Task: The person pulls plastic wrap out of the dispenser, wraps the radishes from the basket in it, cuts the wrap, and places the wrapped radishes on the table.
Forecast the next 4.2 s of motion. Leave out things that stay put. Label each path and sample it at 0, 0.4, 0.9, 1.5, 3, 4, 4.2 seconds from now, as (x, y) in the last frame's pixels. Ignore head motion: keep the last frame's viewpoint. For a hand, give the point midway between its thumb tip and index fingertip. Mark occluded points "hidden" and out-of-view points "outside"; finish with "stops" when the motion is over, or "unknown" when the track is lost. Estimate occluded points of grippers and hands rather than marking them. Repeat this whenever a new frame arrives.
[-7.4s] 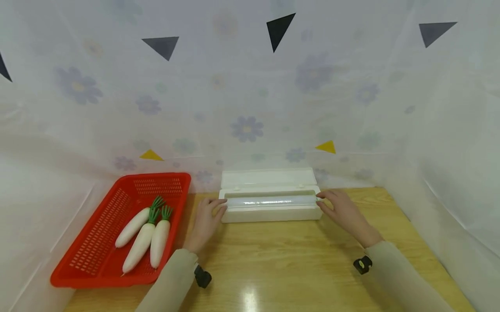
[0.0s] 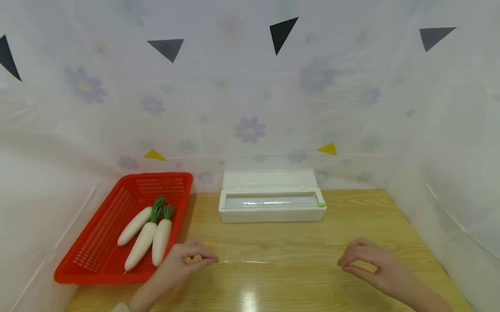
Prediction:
clear plastic wrap sheet: (275, 236) (274, 244) (274, 247) stops
left hand: (217, 260) (222, 282) (224, 290) (226, 290) (230, 283) (208, 226) (189, 203)
right hand: (345, 269) (338, 285) (330, 288) (329, 293) (324, 278) stops

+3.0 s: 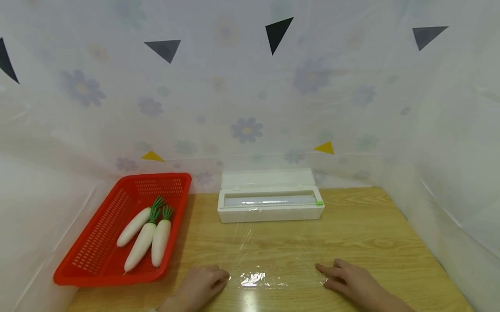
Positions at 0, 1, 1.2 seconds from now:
left hand: (230, 282) (208, 226) (188, 203)

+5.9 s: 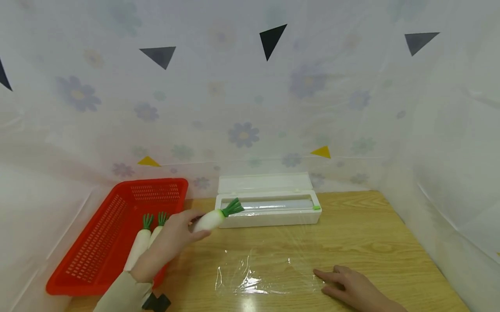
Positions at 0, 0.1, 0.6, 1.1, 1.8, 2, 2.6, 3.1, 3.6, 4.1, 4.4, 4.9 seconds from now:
white radish with green top: (207, 223) (215, 226) (253, 252) (270, 260) (270, 263) (271, 261) (270, 260) stops
left hand: (211, 224) (219, 229) (254, 254) (271, 262) (272, 264) (272, 262) (271, 260) (264, 256) (238, 289) (235, 292) (236, 291) (233, 271)
right hand: (320, 280) (321, 280) (321, 281) (321, 280) (320, 280) (320, 279) (321, 278) (324, 282) (320, 293) (318, 283) (320, 273) (319, 263)

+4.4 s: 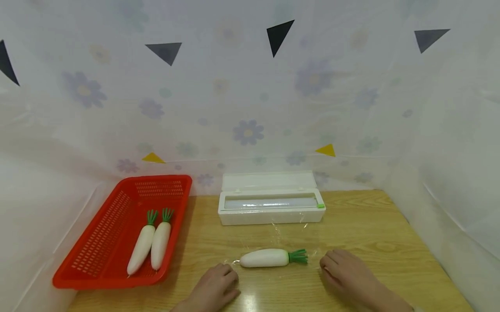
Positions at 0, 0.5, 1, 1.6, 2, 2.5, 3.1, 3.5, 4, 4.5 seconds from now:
white radish with green top: (270, 258) (270, 258) (270, 258) (270, 258) (271, 256) (270, 251) (268, 242) (267, 239) stops
clear plastic wrap sheet: (273, 245) (273, 242) (273, 242) (273, 242) (272, 242) (271, 239) (269, 236) stops
left hand: (240, 288) (237, 267) (237, 256) (239, 251) (264, 262) (261, 253) (260, 241) (259, 239) stops
right hand: (324, 271) (323, 261) (318, 252) (319, 247) (287, 264) (281, 255) (277, 243) (277, 237) stops

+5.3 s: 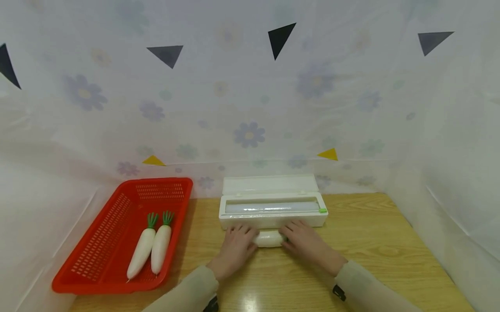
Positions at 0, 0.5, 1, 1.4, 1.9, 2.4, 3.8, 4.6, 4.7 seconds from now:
clear plastic wrap sheet: (270, 236) (270, 237) (253, 236) stops
small green slide cutter: (323, 210) (323, 210) (323, 210) (323, 210) (323, 210) (323, 210) (307, 211) (268, 213) (262, 213)
left hand: (260, 239) (264, 236) (289, 226) (310, 214) (323, 211) (326, 212) (308, 211) (270, 213) (264, 214)
right hand: (283, 238) (303, 218) (322, 209) stops

